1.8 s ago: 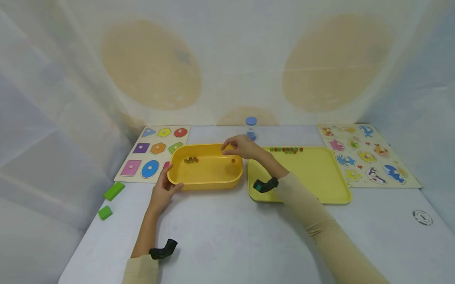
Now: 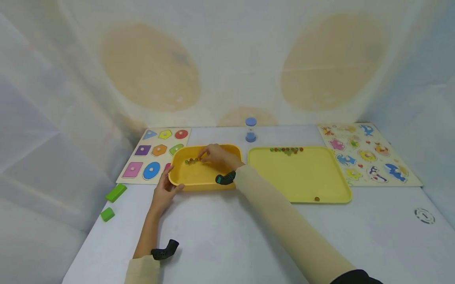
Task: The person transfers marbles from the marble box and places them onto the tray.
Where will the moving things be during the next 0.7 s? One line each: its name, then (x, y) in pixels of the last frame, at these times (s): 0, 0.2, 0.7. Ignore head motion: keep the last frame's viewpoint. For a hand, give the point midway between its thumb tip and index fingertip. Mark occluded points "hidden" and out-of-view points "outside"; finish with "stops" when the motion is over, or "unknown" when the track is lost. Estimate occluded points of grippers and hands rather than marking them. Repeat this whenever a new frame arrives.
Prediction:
small glass marble: (200, 159) (201, 160) (216, 148)
right hand: (201, 160) (202, 161) (219, 150)

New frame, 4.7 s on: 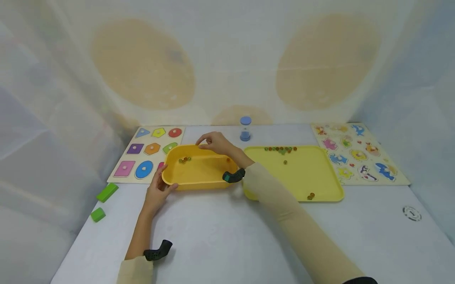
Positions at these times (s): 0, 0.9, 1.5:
small glass marble: hidden (186, 160) (210, 151)
right hand: (200, 147) (190, 160) (211, 152)

